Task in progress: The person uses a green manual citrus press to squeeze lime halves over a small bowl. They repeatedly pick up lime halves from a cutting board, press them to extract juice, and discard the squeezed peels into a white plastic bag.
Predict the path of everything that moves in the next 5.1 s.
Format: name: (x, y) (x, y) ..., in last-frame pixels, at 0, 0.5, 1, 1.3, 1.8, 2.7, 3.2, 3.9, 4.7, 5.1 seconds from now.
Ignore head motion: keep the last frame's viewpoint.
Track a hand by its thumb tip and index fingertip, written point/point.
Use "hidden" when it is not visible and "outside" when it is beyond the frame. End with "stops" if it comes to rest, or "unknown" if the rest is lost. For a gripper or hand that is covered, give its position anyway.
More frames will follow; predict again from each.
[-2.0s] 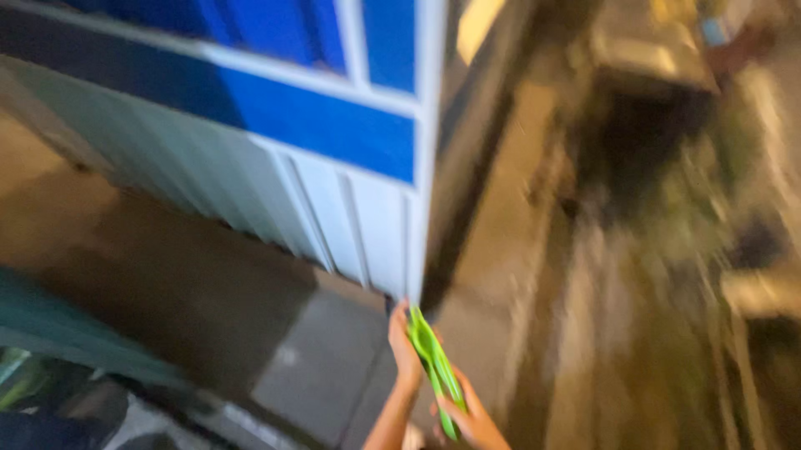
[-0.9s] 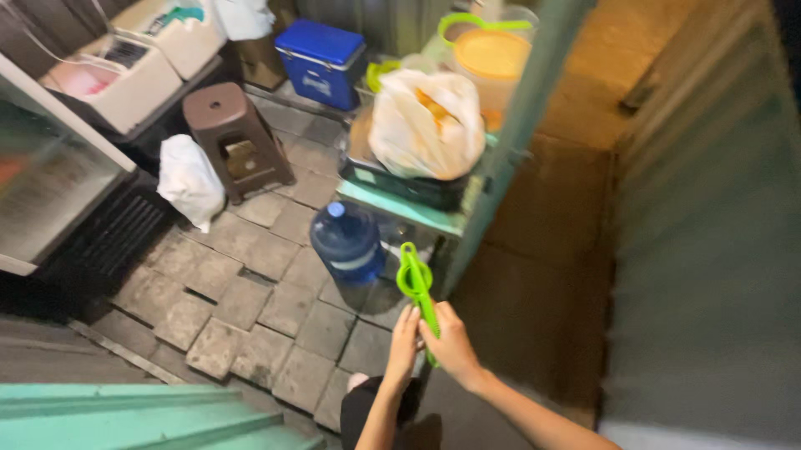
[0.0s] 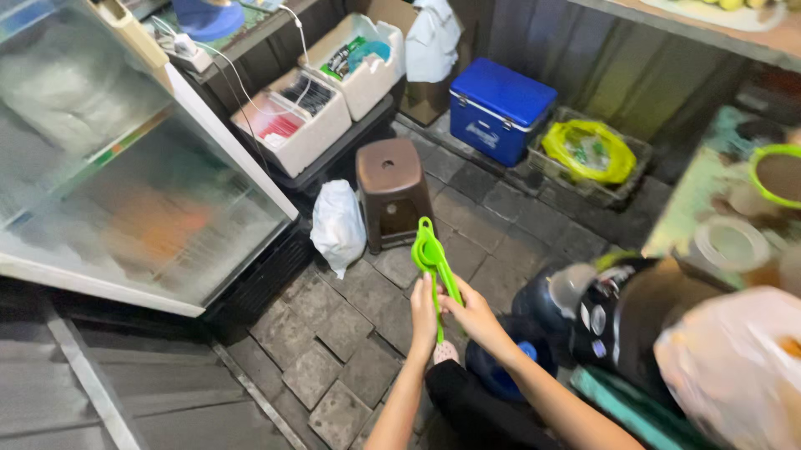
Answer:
green citrus press: (432, 260) (412, 175) (427, 68) (436, 42) (435, 39) (420, 102) (483, 152) (580, 163) (675, 158) (655, 199)
left hand: (425, 276)/(440, 284) (412, 194)/(425, 189) (429, 87)/(432, 83) (448, 63)/(442, 63) (455, 49)/(437, 53) (433, 106)/(417, 117) (491, 145)/(482, 152) (564, 154)/(547, 154) (637, 186)/(614, 192) (638, 183)/(621, 199)
right hand: (442, 298)/(438, 277) (418, 207)/(421, 183) (441, 89)/(437, 75) (467, 51)/(452, 43) (468, 29)/(454, 32) (448, 74)/(431, 80) (445, 153)/(462, 164) (605, 185)/(614, 193) (742, 119)/(756, 116) (706, 30)/(722, 13)

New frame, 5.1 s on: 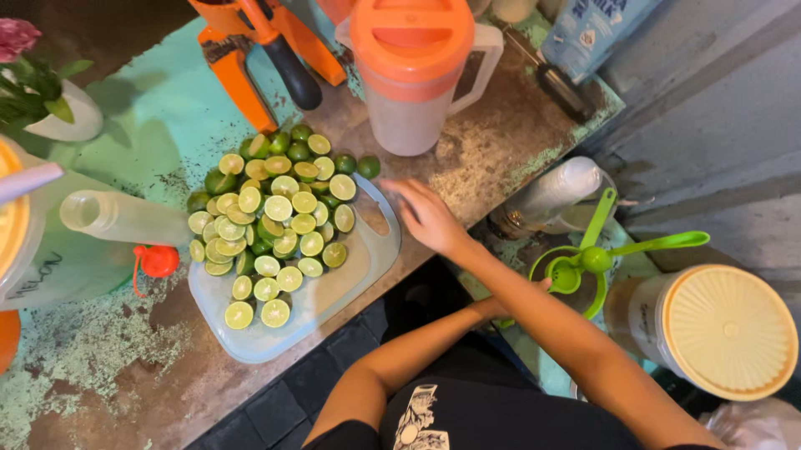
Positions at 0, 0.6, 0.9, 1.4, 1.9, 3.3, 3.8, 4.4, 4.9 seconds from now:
green citrus press: (573, 270) (587, 268) (603, 283) (604, 288) (601, 292) (589, 316) (576, 314) (573, 316) (570, 311)
lime half: (368, 166) (530, 243) (611, 288) (601, 292) (592, 295) hidden hidden hidden hidden
left hand: (551, 286)/(555, 299) (546, 280)/(560, 288) (568, 288)/(564, 315) (570, 294)/(569, 321) (569, 291)/(567, 323) (600, 389)/(588, 347) (569, 367)/(556, 354) (553, 370)/(544, 354) (553, 372)/(547, 354)
right hand: (403, 204)/(387, 184) (528, 259)/(534, 231) (602, 299)/(623, 281) (591, 301)/(602, 286) (664, 295)/(664, 297) (577, 338)/(557, 313) (554, 334)/(546, 315) (555, 321)/(544, 316) (545, 312)/(547, 320)

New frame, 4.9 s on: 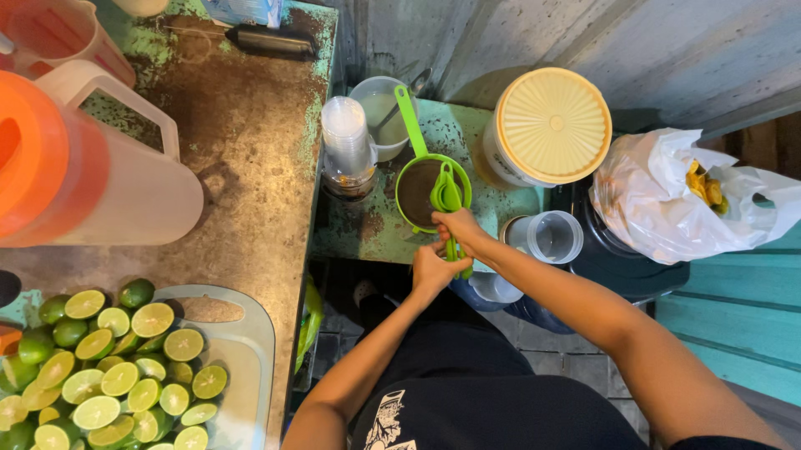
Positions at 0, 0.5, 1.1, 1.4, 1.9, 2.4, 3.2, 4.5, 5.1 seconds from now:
green citrus press: (447, 202) (449, 203) (439, 201) (444, 196) (451, 182) (444, 188) (444, 180) (418, 177) (435, 174)
lime half: hidden hidden hidden (440, 200) (449, 196) (538, 179) hidden hidden hidden
lime half: (210, 381) (210, 381) (210, 381) (210, 381) (210, 381) (210, 381) (210, 381) (210, 381) (237, 329)
pale blue cutting board: (175, 385) (175, 385) (175, 385) (175, 385) (175, 385) (175, 385) (175, 385) (206, 382) (188, 381)
left hand: (470, 261)/(458, 250) (470, 259)/(463, 252) (461, 254)/(457, 251) (436, 235)/(448, 247) (442, 234)/(449, 249) (435, 234)/(442, 247) (437, 237)/(430, 225) (422, 236)/(416, 220) (427, 216)/(436, 231)
right hand: (434, 218)/(441, 223) (433, 217)/(441, 224) (426, 221)/(429, 228) (455, 177)/(450, 200) (445, 211)/(443, 195) (556, 185)/(531, 185) (392, 237)/(380, 231) (234, 294)/(203, 263) (252, 338)/(238, 304)

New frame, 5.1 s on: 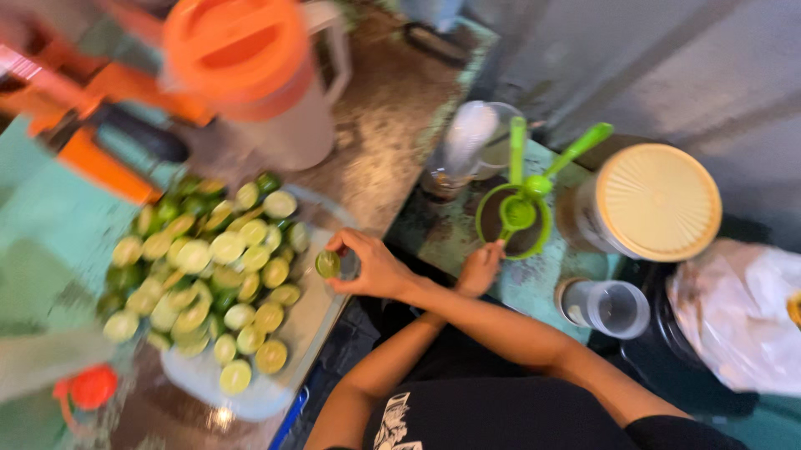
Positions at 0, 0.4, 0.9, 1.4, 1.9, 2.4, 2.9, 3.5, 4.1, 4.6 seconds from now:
green citrus press: (522, 207) (522, 211) (526, 206) (520, 212) (527, 221) (527, 229) (519, 231) (519, 231) (519, 236) (523, 218)
lime half: (328, 264) (546, 227) (538, 216) (520, 214) (527, 219) hidden hidden hidden hidden (524, 221)
left hand: (500, 243)/(501, 261) (498, 248)/(500, 265) (502, 248)/(505, 264) (499, 247)/(502, 264) (504, 250)/(502, 266) (529, 263)/(513, 259) (542, 283)/(529, 279) (521, 282)/(520, 279) (524, 286)/(515, 277) (507, 263)/(505, 277)
right hand: (330, 280)/(330, 246) (529, 227)/(548, 218) (522, 222)/(530, 207) (573, 193)/(571, 187) (572, 212)/(563, 220) (538, 243)/(512, 233) (517, 251)/(508, 250) (509, 252)/(506, 255) (499, 243)/(501, 250) (597, 182)/(561, 183)

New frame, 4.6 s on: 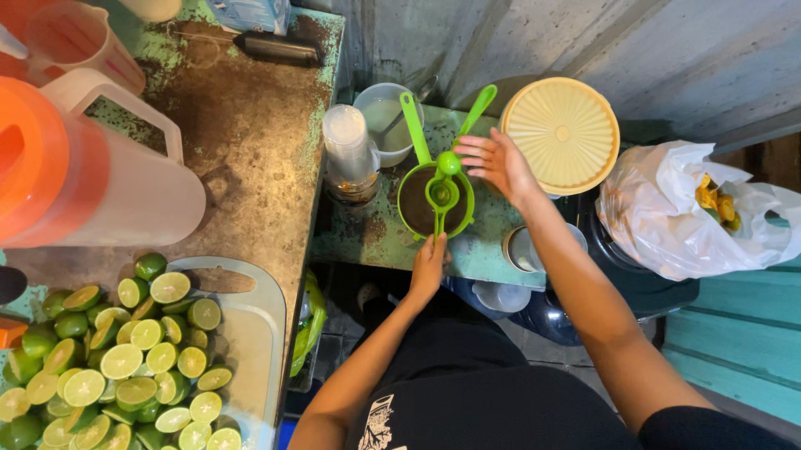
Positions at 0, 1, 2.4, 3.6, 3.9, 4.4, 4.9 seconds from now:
green citrus press: (443, 188) (441, 182) (427, 176) (448, 180) (448, 184) (465, 187) (454, 187)
lime half: (442, 193) (734, 179) hidden hidden hidden hidden hidden
lime half: (204, 314) (204, 314) (249, 279) (443, 186) (442, 188) hidden hidden
left hand: (441, 237)/(446, 250) (436, 230)/(438, 248) (424, 224)/(425, 233) (441, 231)/(443, 247) (442, 231)/(444, 246) (450, 228)/(448, 231) (447, 226)/(447, 233)
right hand: (495, 132)/(462, 144) (738, 183)/(739, 183) (244, 307)/(229, 278) (511, 154)/(502, 145) (497, 136)/(479, 163) (485, 190)/(451, 215) (467, 197)/(436, 204)

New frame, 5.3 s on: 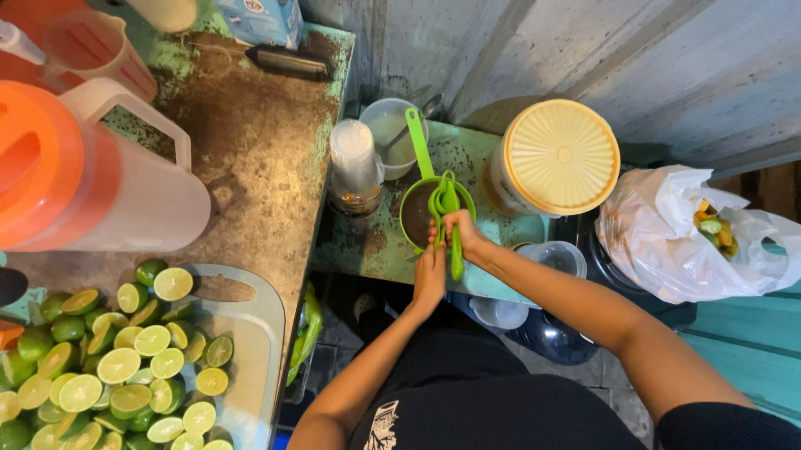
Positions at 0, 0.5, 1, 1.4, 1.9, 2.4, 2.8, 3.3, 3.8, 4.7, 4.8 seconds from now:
green citrus press: (447, 207) (441, 209) (443, 210) (439, 206) (439, 205) (436, 203) (433, 206) (431, 200) (426, 197) (420, 207) (414, 208)
sleeve of stacked plastic cups: (354, 166) (354, 166) (354, 166) (354, 166) (354, 166) (352, 155) (370, 159) (573, 69) (484, 94) (493, 105) (493, 105)
green strainer over small bowl: (436, 215) (436, 215) (436, 215) (436, 215) (436, 215) (436, 215) (436, 215) (436, 215) (436, 215) (426, 213) (418, 213)
left hand: (443, 240)/(445, 242) (474, 264)/(465, 260) (469, 265)/(458, 261) (461, 261)/(456, 254) (453, 261)/(452, 253) (450, 258)/(453, 256) (449, 256)/(451, 256) (446, 251)/(445, 243) (447, 247)/(444, 241) (437, 255)/(434, 249) (433, 256)/(430, 249)
right hand: (450, 224)/(436, 223) (429, 222)/(430, 227) (428, 225)/(433, 230) (436, 220)/(429, 224) (442, 208)/(458, 207) (329, 191)/(374, 124) (346, 191)/(375, 159) (516, 100)/(523, 91) (456, 110)/(505, 87) (453, 195)/(434, 202) (446, 197)/(433, 203)

